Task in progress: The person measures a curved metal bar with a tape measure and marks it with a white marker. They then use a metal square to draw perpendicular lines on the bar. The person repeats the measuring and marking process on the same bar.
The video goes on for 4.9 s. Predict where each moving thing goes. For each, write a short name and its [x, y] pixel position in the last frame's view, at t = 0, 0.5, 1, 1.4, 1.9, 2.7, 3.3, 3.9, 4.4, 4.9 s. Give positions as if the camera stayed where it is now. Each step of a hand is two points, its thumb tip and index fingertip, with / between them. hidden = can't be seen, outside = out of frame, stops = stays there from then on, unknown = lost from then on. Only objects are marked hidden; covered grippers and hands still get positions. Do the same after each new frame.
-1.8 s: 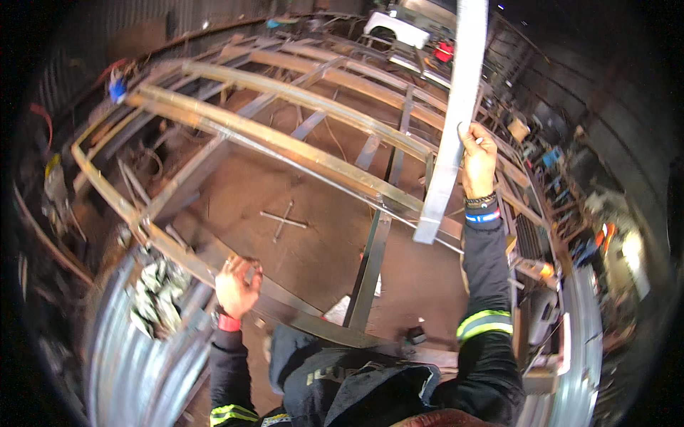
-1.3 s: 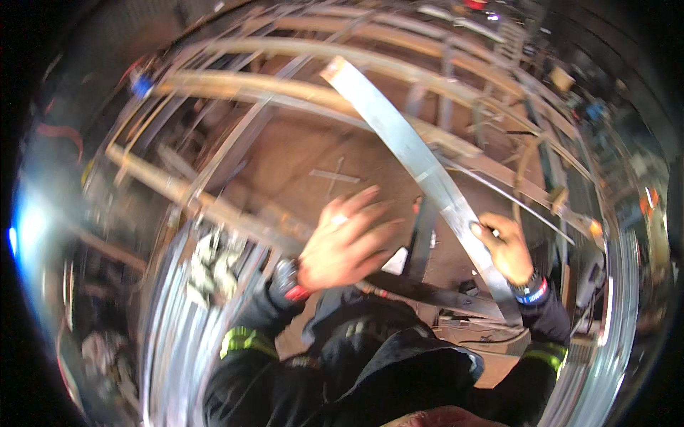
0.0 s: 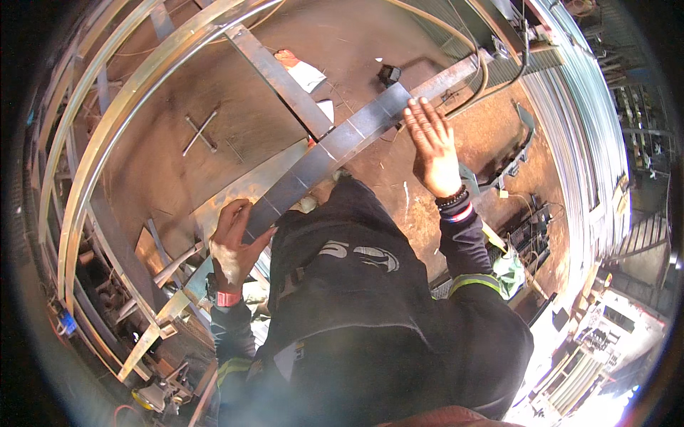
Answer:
flat metal bar: [297, 181] [302, 193] [304, 189] [297, 193] [289, 196] [270, 205] [274, 208] [305, 169] [312, 162] [345, 155]
tape measure: hidden hidden hidden hidden hidden hidden hidden [512, 54] [502, 48] [518, 96]
left hand: [269, 231]/[250, 203] [276, 229]/[259, 202] [279, 227]/[259, 200] [279, 225]/[259, 201] [272, 231]/[248, 206] [252, 243]/[226, 206] [258, 241]/[235, 212] [251, 239]/[229, 218] [244, 250]/[196, 228] [451, 206]/[407, 138]
right hand: [422, 143]/[407, 109] [378, 169]/[358, 138] [389, 161]/[378, 129] [354, 191]/[335, 161] [350, 170]/[340, 136] [306, 209]/[290, 181] [307, 227]/[293, 195] [433, 145]/[420, 141] [490, 53]/[493, 34] [484, 125]/[485, 83]

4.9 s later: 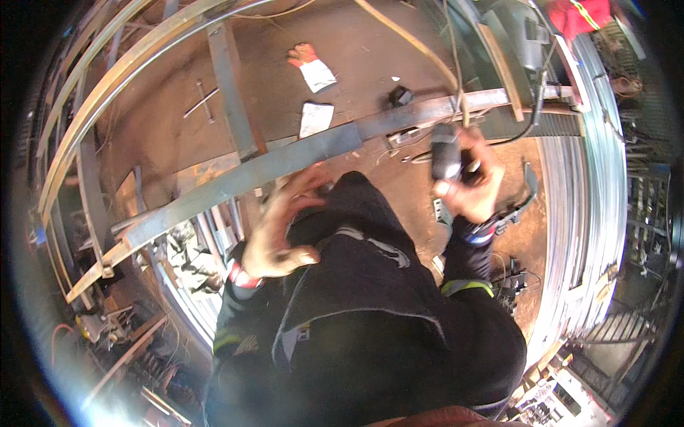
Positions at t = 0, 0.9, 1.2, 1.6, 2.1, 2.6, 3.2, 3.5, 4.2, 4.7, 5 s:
flat metal bar: [248, 176] [248, 176] [248, 176] [248, 176] [248, 176] [262, 172] [267, 172] [264, 174] [267, 179] stops
tape measure: [447, 155] [341, 236] [327, 240] [214, 225] [203, 224] [213, 218] [209, 215] [207, 215] [214, 219] stops
white marker stick: hidden hidden hidden hidden [400, 112] [395, 146] [381, 156] [376, 159] [340, 166] [352, 160] [343, 169]
left hand: [314, 260]/[310, 174] [337, 252]/[339, 217] [333, 263]/[328, 223] [226, 217]/[224, 223] [215, 186]/[211, 196] [215, 192]/[213, 192] [210, 192]/[206, 196] [211, 194]/[205, 195] [214, 200]/[205, 202] stops
right hand: [425, 180]/[448, 131] [345, 250]/[349, 236] [340, 247]/[345, 233] [387, 139]/[393, 142] [390, 115]/[393, 116] [390, 152]/[394, 140] [371, 160]/[372, 148] [368, 163]/[370, 152] [332, 171]/[332, 160] [342, 169]/[340, 151] [341, 182]/[331, 159]

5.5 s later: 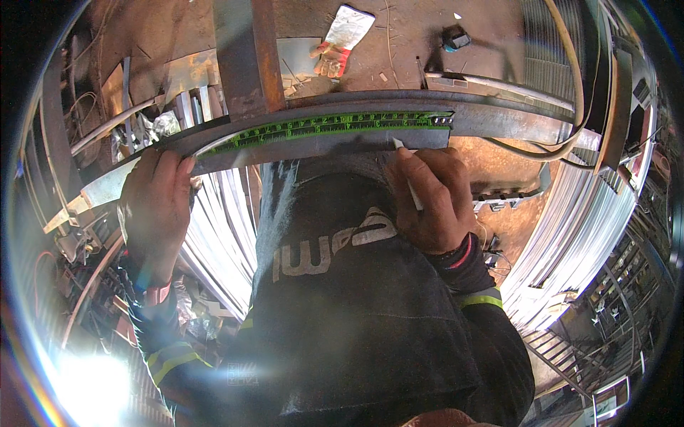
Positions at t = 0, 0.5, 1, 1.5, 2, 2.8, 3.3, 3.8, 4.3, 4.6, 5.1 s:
flat metal bar: [275, 146] [273, 149] [275, 149] [274, 147] [254, 145] [192, 164] [192, 164] [192, 164] [192, 164] [192, 164] [287, 114]
tape measure: [189, 194] [188, 197] [190, 196] [189, 195] [177, 189] outside outside stops
white marker stick: [407, 171] [390, 146] [399, 169] [387, 143] [450, 209] hidden hidden [486, 271] hidden hidden hidden
metal try square: hidden hidden hidden hidden hidden hidden hidden [91, 166] [77, 156] [321, 184] [350, 133]
left hand: [187, 159]/[175, 166] [181, 165]/[172, 165] [185, 164]/[171, 171] [185, 163]/[171, 172] [191, 161]/[178, 159] outside outside/[132, 10] [75, 188]/[82, 194] unknown
right hand: [393, 169]/[398, 156] [392, 184]/[387, 146] [397, 197]/[393, 165] [394, 183]/[387, 143] [432, 221]/[451, 214] [504, 242]/[507, 216] [528, 248]/[531, 214] [483, 266]/[478, 244] [356, 288]/[301, 215] [320, 249]/[312, 220] [355, 181]/[338, 173]

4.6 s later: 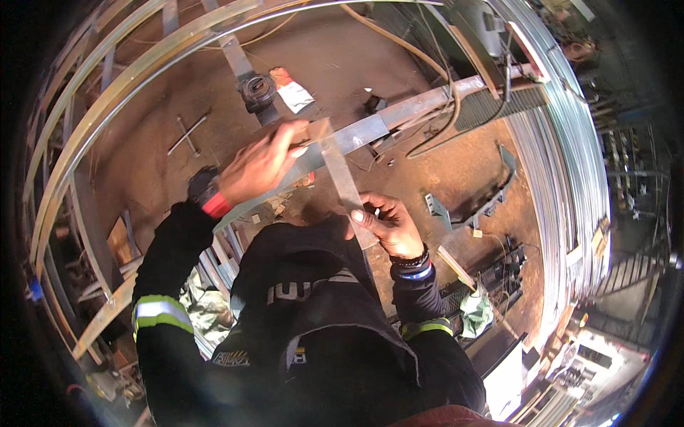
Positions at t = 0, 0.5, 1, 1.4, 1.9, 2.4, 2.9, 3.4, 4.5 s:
flat metal bar: [291, 173] [301, 157] [305, 169] [311, 169] [309, 173] [308, 173] [308, 175] [307, 179] [319, 173]
white marker stick: hidden hidden [392, 185] [414, 179] [413, 167] [394, 140] [382, 138] [378, 139] [347, 127]
metal try square: [338, 171] [339, 157] [346, 160] [347, 160] [347, 160] [347, 160] [347, 160] [348, 161] [351, 156]
left hand: [294, 152]/[297, 124] [316, 161]/[305, 135] [318, 181]/[315, 139] [314, 182]/[317, 137] [318, 182]/[315, 139] [319, 181]/[316, 138] [318, 180]/[316, 138] [317, 181]/[315, 140] [322, 171]/[320, 137]
right hand: [355, 210]/[342, 207] [356, 184]/[344, 189] [389, 186]/[374, 187] [424, 171]/[407, 169] [412, 167]/[407, 160] [389, 149]/[388, 135] [377, 144]/[376, 131] [375, 149]/[374, 134] [368, 135]/[349, 122]

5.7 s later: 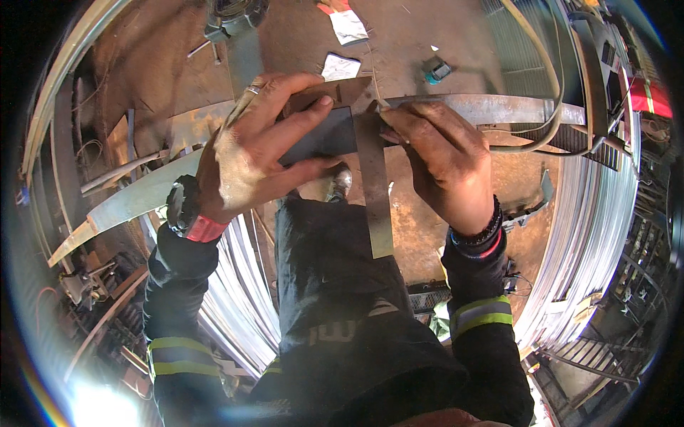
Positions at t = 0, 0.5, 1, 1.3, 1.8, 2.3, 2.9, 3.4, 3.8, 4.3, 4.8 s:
flat metal bar: [310, 144] [200, 152] [200, 152] [200, 152] [200, 152] [219, 141] [257, 122] [256, 142] [255, 144] [260, 130] [260, 130]
white marker stick: [384, 105] hidden hidden hidden hidden hidden hidden hidden hidden [506, 139] [506, 139]
metal try square: [371, 155] [361, 166] [87, 365] [46, 293] [77, 181] [87, 192] [85, 190] [77, 191] [47, 208] [52, 334] hidden
left hand: [312, 164]/[328, 104] [327, 157]/[331, 105] [122, 204]/[80, 156] [73, 242]/[71, 220] [93, 186]/[83, 184] [86, 194]/[77, 195] [89, 196]/[82, 192] [89, 193]/[81, 195] [58, 189]/[46, 187] [88, 259]/[95, 236] outside
right hand: [408, 139]/[391, 117] [400, 213]/[396, 202] [304, 253]/[299, 242] [137, 287]/[128, 270] [142, 264]/[132, 241] [389, 182]/[391, 156] [500, 106]/[496, 86] [500, 138]/[493, 119] [489, 143]/[486, 117] [387, 204]/[394, 201] [372, 270]/[368, 268]

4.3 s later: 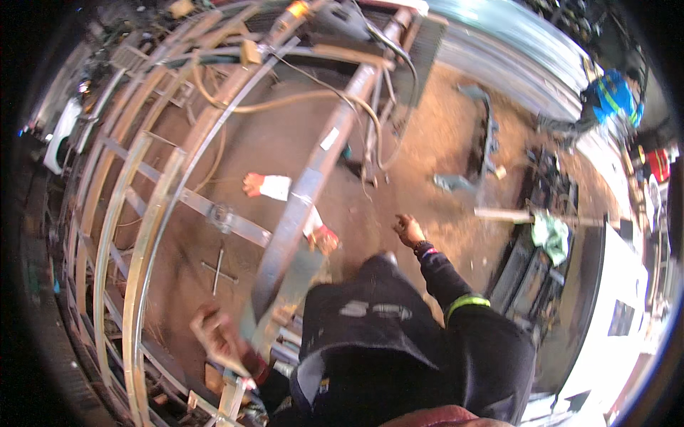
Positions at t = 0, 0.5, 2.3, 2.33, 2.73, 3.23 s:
teal welding goggles: [348, 156] [348, 156] [342, 173] [348, 175] [411, 183] [473, 113]
left hand: [222, 325]/[224, 319] [483, 322]/[506, 309] [339, 161]/[328, 158] [342, 165]/[331, 165] [388, 189]/[384, 196] [444, 148]/[417, 117]
right hand: [390, 225]/[393, 220] [454, 268]/[453, 271] [425, 198]/[424, 201] [421, 200]/[419, 204] [426, 214]/[418, 223] [482, 132]/[473, 133]

